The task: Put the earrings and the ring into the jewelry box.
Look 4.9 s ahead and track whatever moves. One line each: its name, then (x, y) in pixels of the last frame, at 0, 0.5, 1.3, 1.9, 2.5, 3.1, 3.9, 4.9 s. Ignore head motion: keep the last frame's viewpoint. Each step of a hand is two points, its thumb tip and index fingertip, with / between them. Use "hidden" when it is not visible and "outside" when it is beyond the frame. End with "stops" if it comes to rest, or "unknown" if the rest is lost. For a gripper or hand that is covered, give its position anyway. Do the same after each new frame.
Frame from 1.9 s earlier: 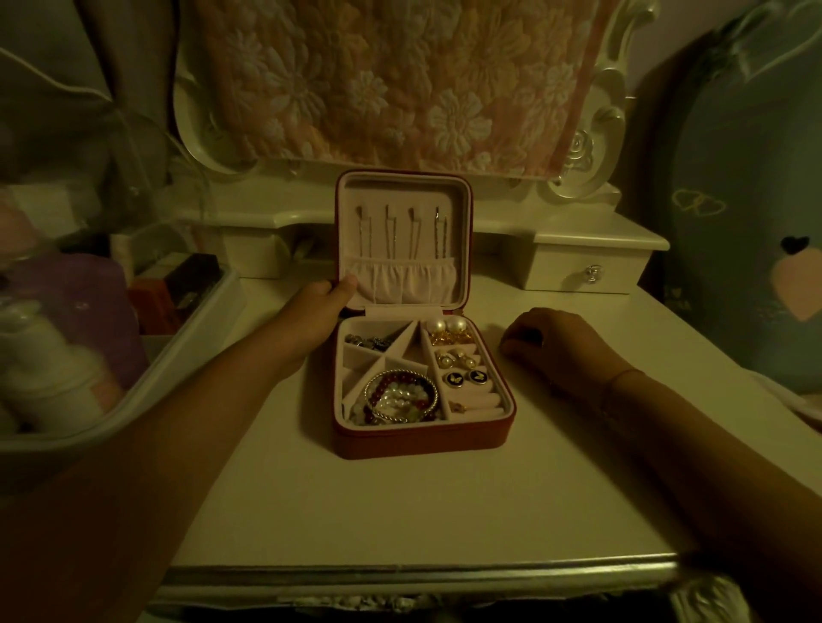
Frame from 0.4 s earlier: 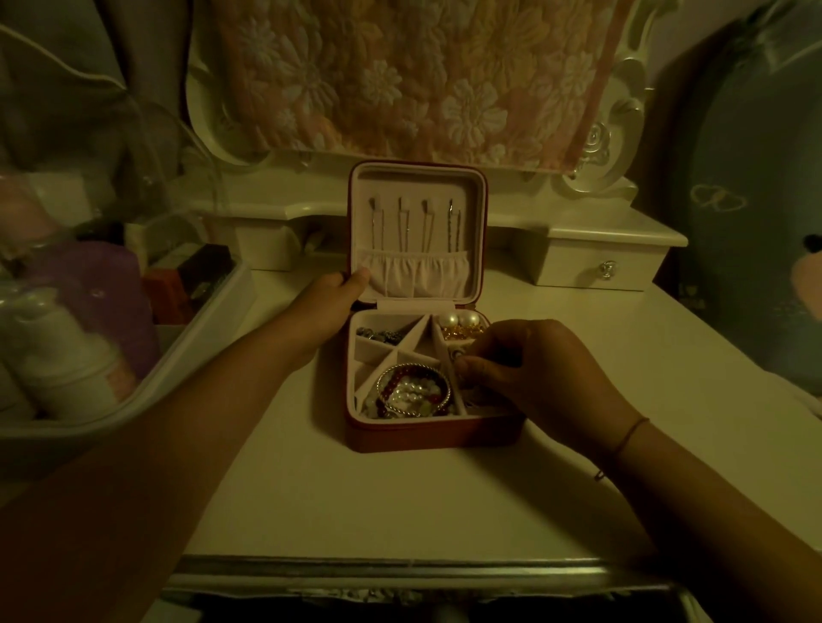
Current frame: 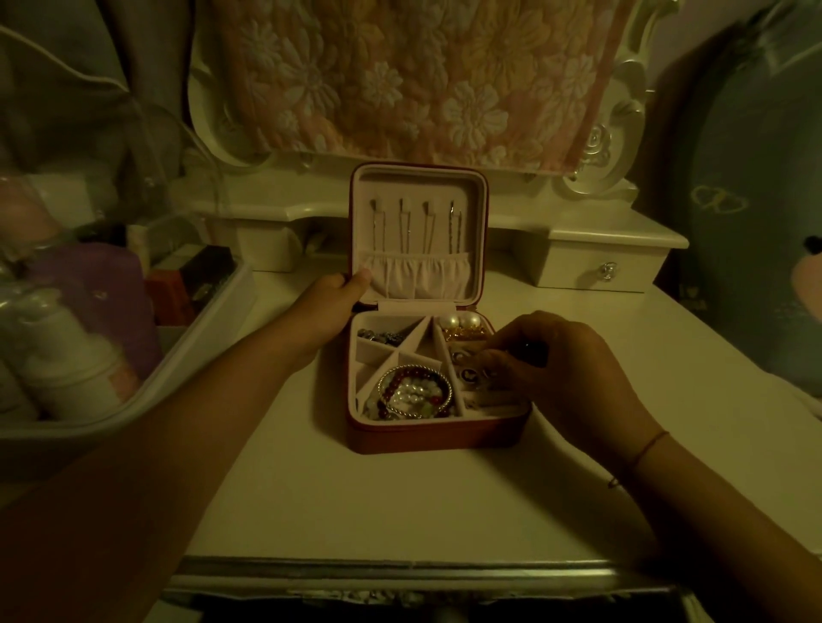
right hand: (482, 351)/(483, 349) (501, 396)/(475, 381) (481, 375)/(476, 375) (477, 382)/(483, 381) (484, 380)/(475, 374) (479, 380)/(470, 374) (513, 357)/(489, 351) (553, 382)/(542, 383)

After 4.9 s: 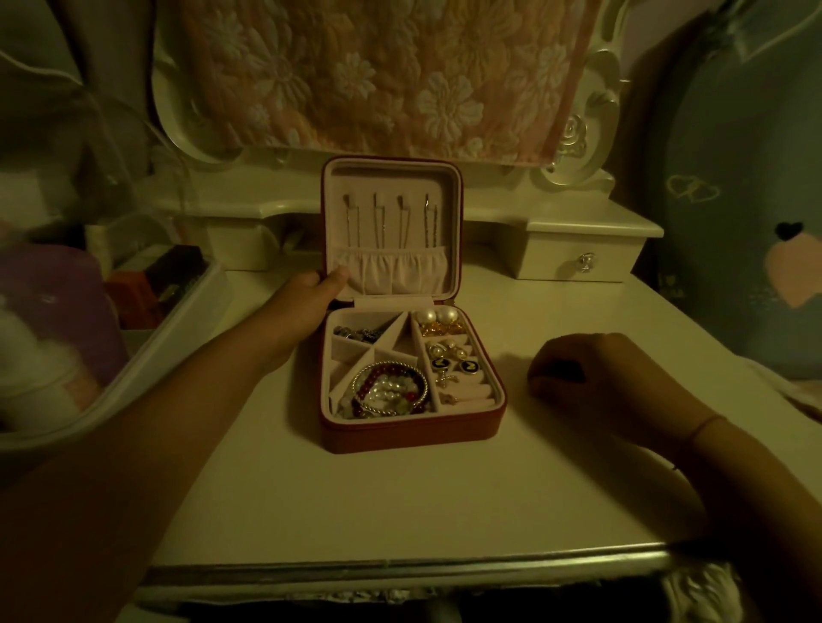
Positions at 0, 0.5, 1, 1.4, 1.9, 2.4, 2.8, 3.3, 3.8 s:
right hand: (530, 373)/(519, 375) (481, 358)/(474, 363) (489, 364)/(472, 372) (475, 367)/(470, 376) (483, 369)/(485, 376) (469, 374)/(466, 364) (465, 373)/(466, 358) (463, 370)/(476, 359) (532, 309)/(522, 314)

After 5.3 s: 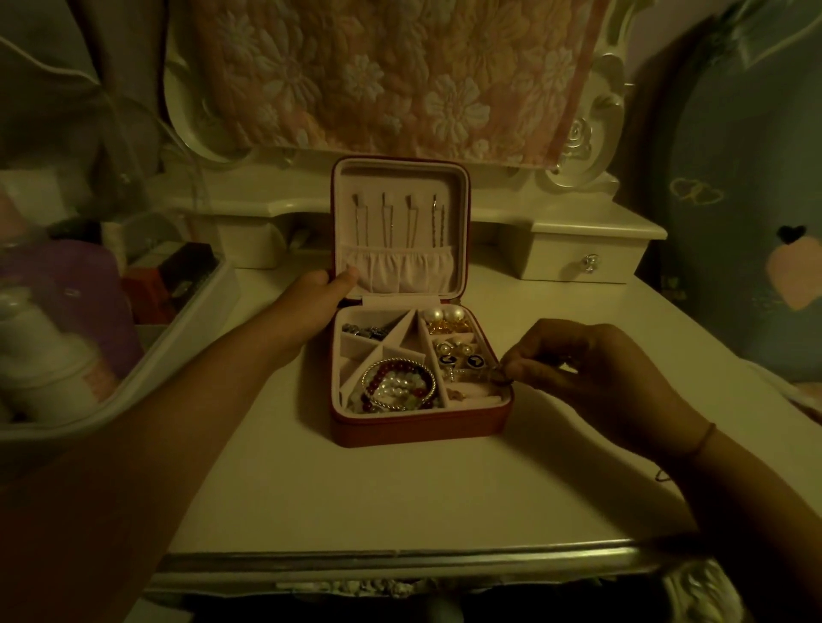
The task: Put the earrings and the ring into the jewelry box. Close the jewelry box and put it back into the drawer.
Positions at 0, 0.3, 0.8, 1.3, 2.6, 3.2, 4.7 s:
red jewelry box: (410, 335) (410, 335) (410, 335) (410, 335) (425, 359) (423, 357) (344, 365)
small dark ring: (501, 379) (487, 386) (484, 385) (482, 384) hidden hidden hidden
left hand: (354, 264)/(366, 278) (354, 266)/(365, 278) (355, 264)/(367, 276) (357, 265)/(369, 275) (342, 306)/(388, 306) (373, 333)/(380, 313) (383, 422)/(421, 314)
right hand: (514, 368)/(499, 371) (492, 382)/(479, 383) (488, 385)/(491, 382) (484, 375)/(480, 380) (511, 302)/(476, 298) (512, 315)/(479, 306) (446, 360)/(439, 361)

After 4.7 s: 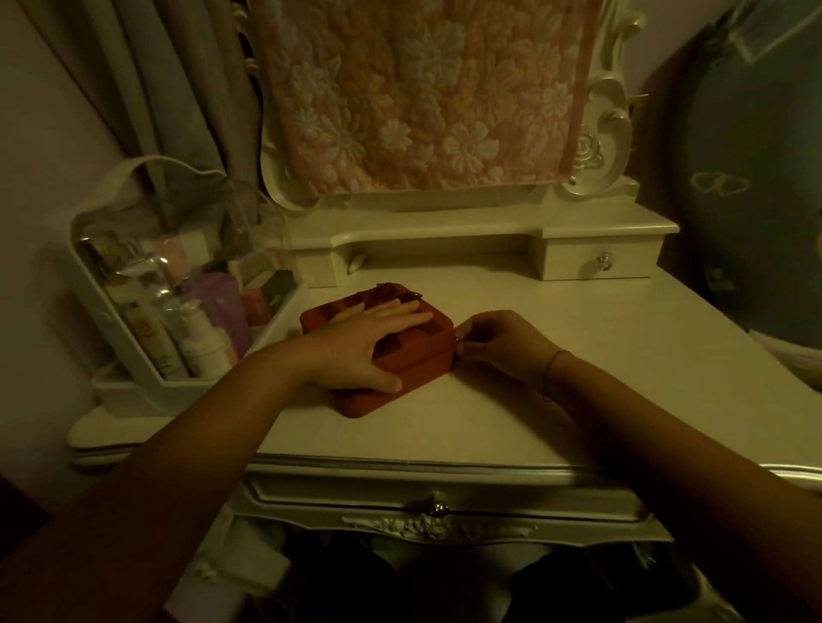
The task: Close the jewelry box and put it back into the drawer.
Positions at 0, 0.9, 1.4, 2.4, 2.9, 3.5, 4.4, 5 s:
red jewelry box: (381, 348) (379, 347) (389, 348) (414, 345) (429, 344) (432, 339) (449, 332) (466, 327)
left hand: (405, 383)/(431, 306) (416, 363)/(423, 301) (383, 330)/(371, 289) (385, 371)/(368, 310) (417, 385)/(404, 308) (443, 371)/(407, 304) (422, 349)/(401, 291) (481, 347)/(408, 299)
right hand: (456, 342)/(451, 343) (441, 360)/(441, 367) (484, 340)/(482, 347) (482, 341)/(485, 346) (483, 376)/(484, 379) (455, 380)/(455, 386) (445, 378)/(447, 382) (476, 378)/(478, 381)

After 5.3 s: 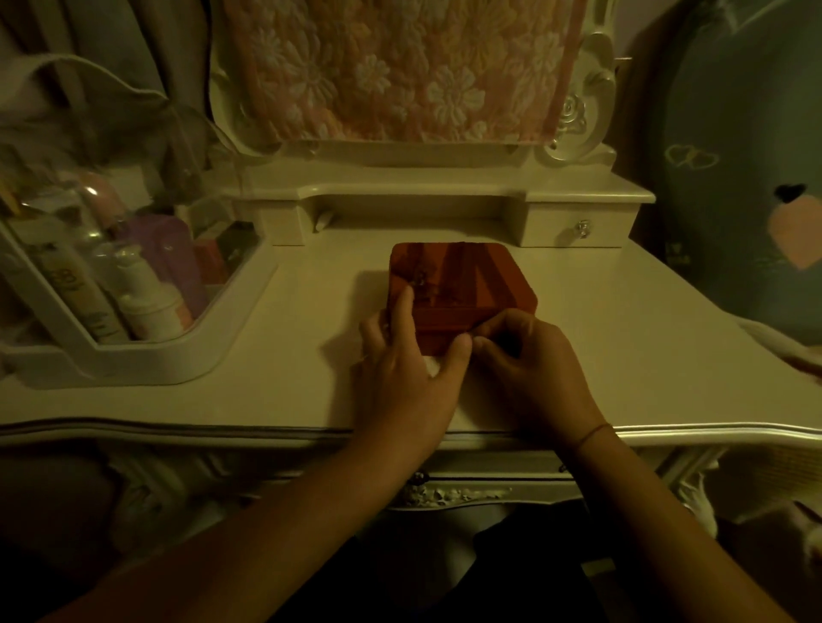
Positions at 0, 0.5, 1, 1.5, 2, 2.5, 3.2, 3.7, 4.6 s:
red jewelry box: (459, 297) (460, 298) (450, 293) (453, 292) (448, 293) (445, 296) (432, 307) (434, 317) (434, 309)
wide white vanity drawer: (419, 474) (419, 474) (419, 474) (419, 474) (419, 474) (419, 474) (419, 474) (419, 474) (419, 507)
left hand: (460, 330)/(408, 278) (414, 249)/(397, 236) (426, 314)/(394, 244) (435, 314)/(394, 245) (443, 315)/(374, 252) (443, 292)/(404, 273) (437, 303)/(367, 282) (368, 301)/(375, 279) (417, 545)/(418, 511)
right hand: (471, 336)/(474, 340) (481, 340)/(480, 345) (487, 324)/(485, 334) (422, 344)/(423, 348) (516, 280)/(509, 302) (534, 291)/(513, 285) (495, 266)/(507, 255) (506, 380)/(517, 347) (419, 555)/(411, 517)

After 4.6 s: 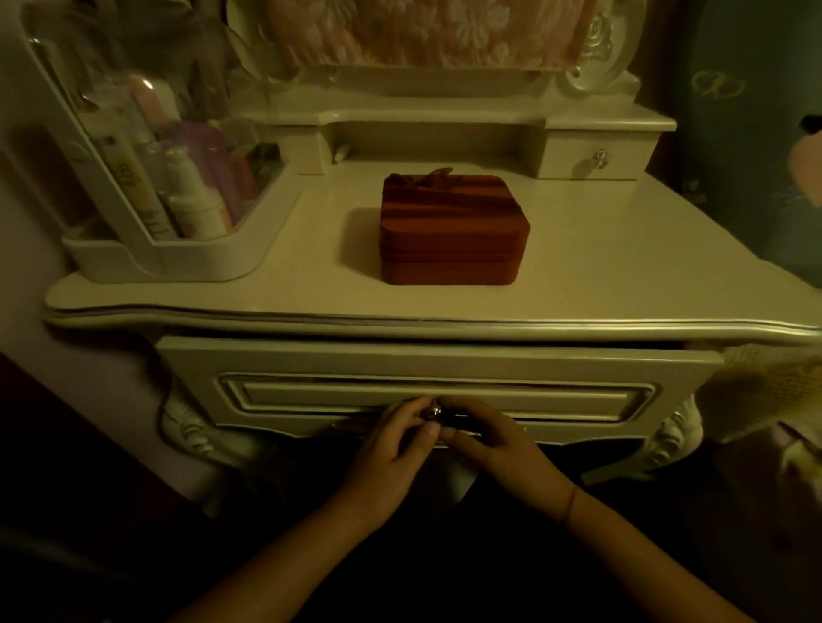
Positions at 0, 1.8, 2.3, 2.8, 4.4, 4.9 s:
wide white vanity drawer: (437, 396) hidden hidden (448, 562) stops

